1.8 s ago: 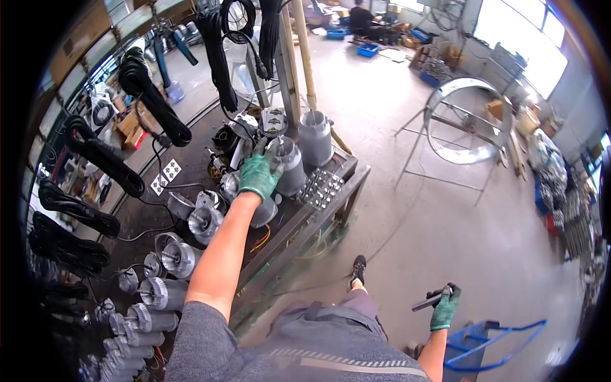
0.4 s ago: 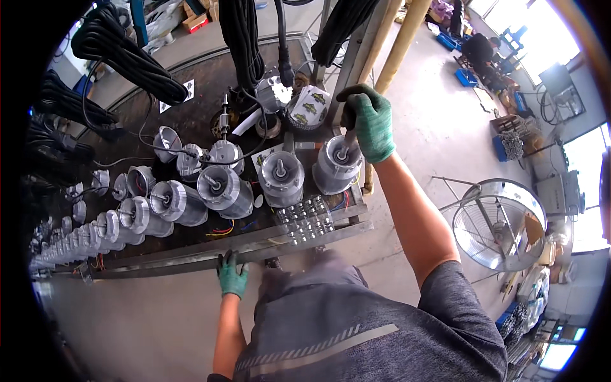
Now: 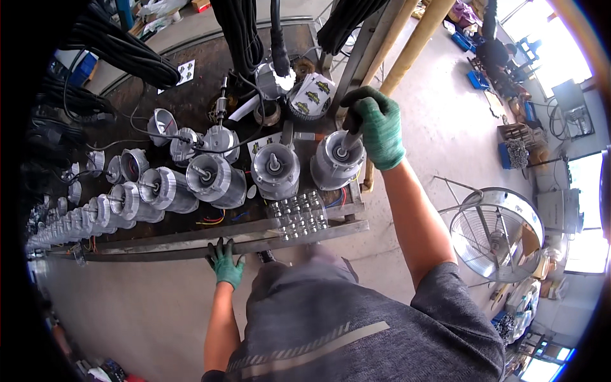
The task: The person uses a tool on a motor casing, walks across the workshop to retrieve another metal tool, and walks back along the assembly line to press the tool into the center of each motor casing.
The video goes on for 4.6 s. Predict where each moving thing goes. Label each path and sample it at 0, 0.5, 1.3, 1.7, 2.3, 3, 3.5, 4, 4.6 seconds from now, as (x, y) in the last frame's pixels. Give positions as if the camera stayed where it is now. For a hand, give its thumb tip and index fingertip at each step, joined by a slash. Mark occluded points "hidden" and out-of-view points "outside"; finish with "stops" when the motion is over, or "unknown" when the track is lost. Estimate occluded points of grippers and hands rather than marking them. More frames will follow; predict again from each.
dark metal tube tool: (350, 137) (359, 129) (399, 123) (348, 141) (346, 133) (368, 119) hidden hidden hidden
right hand: (363, 104)/(345, 106) (380, 88)/(367, 83) (442, 97)/(439, 89) (367, 105)/(353, 100) (363, 105)/(348, 107) (388, 68)/(378, 63) unknown

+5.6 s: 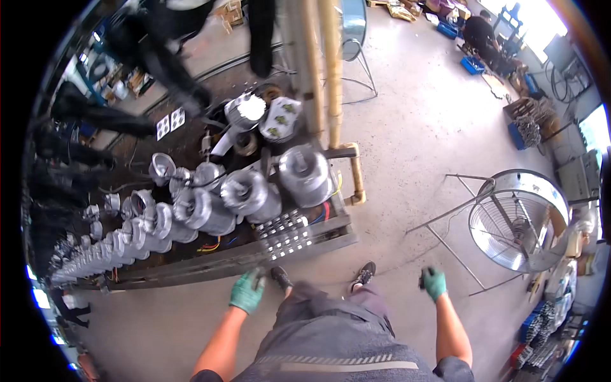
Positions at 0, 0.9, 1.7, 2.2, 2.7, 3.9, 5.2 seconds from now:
dark metal tube tool: (423, 281) (450, 184) hidden hidden (276, 43) hidden hidden
left hand: (262, 280)/(257, 270) (396, 140)/(393, 130) (394, 195)/(395, 197) (367, 148)/(369, 152) (275, 78)/(278, 82) (137, 106)/(138, 110) (84, 176)/(85, 176)
right hand: (422, 271)/(419, 274) (448, 179)/(446, 181) (368, 72)/(368, 75) (278, 43)/(278, 46) (276, 45)/(277, 44) (192, 54)/(194, 55) (98, 131)/(99, 131)

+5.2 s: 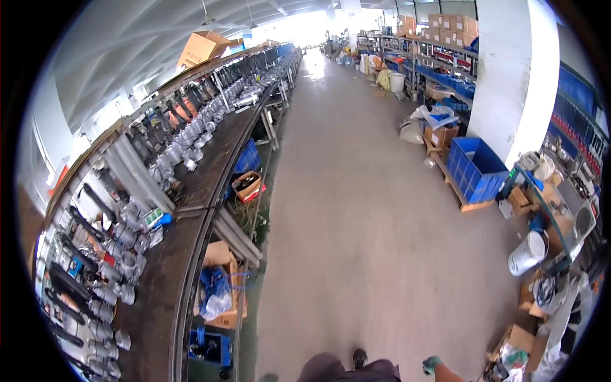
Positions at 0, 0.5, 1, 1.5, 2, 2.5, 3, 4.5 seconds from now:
left hand: (272, 374)/(273, 373) (279, 252)/(280, 256) (288, 180)/(288, 184) (289, 138)/(289, 140) (294, 117)/(295, 119) (298, 99)/(298, 101) (300, 91)/(301, 92) (307, 72)/(307, 73)
right hand: (417, 362)/(416, 364) (394, 245)/(394, 249) (373, 174)/(373, 177) (352, 125)/(352, 127) (345, 108)/(345, 109) (338, 93)/(338, 94) (335, 86)/(335, 87) (329, 69)/(329, 69)

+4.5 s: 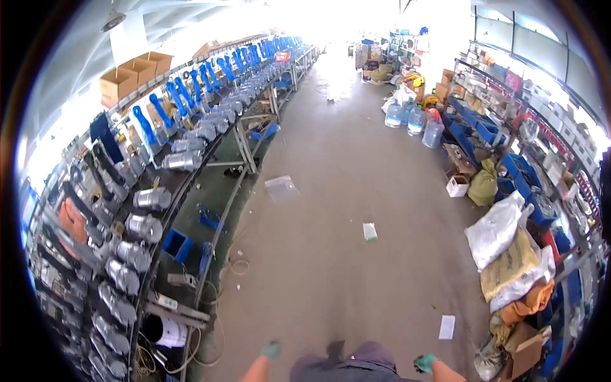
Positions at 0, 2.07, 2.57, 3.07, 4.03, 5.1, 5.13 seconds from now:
left hand: (284, 342)/(285, 341) (348, 89)/(348, 91) (348, 88)/(347, 90) (351, 72)/(351, 74) (347, 65)/(347, 66) (339, 55)/(339, 56) (339, 54)/(339, 55)
right hand: (418, 364)/(416, 364) (393, 105)/(392, 106) (385, 86)/(385, 87) (381, 78)/(382, 79) (371, 66)/(371, 67) (360, 56)/(360, 57) (360, 56)/(360, 57)

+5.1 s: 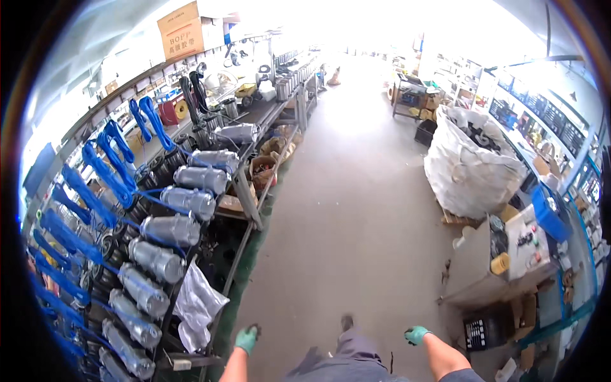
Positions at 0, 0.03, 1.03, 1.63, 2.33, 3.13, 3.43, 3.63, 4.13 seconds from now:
dark metal tube tool: (409, 337) (407, 329) (242, 61) (221, 54) (229, 104) (307, 340) outside hidden hidden
silver cylindrical metal tool: hidden hidden hidden (224, 46) (223, 104) (317, 352) outside hidden hidden
left hand: (255, 337)/(257, 334) (251, 321)/(253, 318) (247, 237)/(248, 241) (258, 198)/(260, 203) (337, 235)/(337, 238) (323, 335)/(316, 352) outside outside outside
right hand: (403, 340)/(403, 339) (402, 329)/(402, 329) (239, 58)/(241, 57) (222, 49)/(223, 49) (224, 96)/(219, 99) (312, 340)/(309, 357) outside outside outside

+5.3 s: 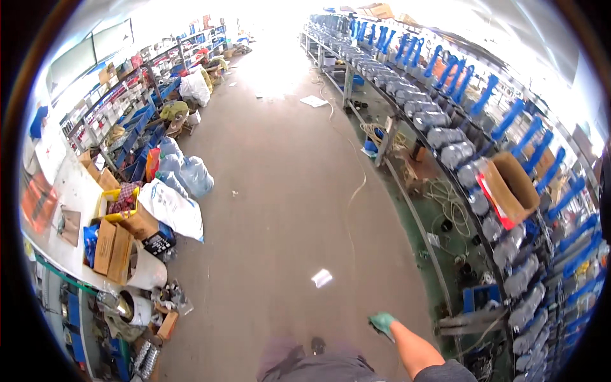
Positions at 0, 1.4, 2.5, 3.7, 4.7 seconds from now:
dark metal tube tool: (376, 326) (295, 99) hidden hidden hidden
left hand: outside (233, 133)/(233, 136) (241, 78)/(241, 79) (253, 50)/(253, 51) (259, 41)/(258, 43)
right hand: (364, 321)/(368, 326) (292, 98)/(294, 101) (282, 64)/(283, 66) (284, 52)/(284, 53) (283, 43)/(283, 43)

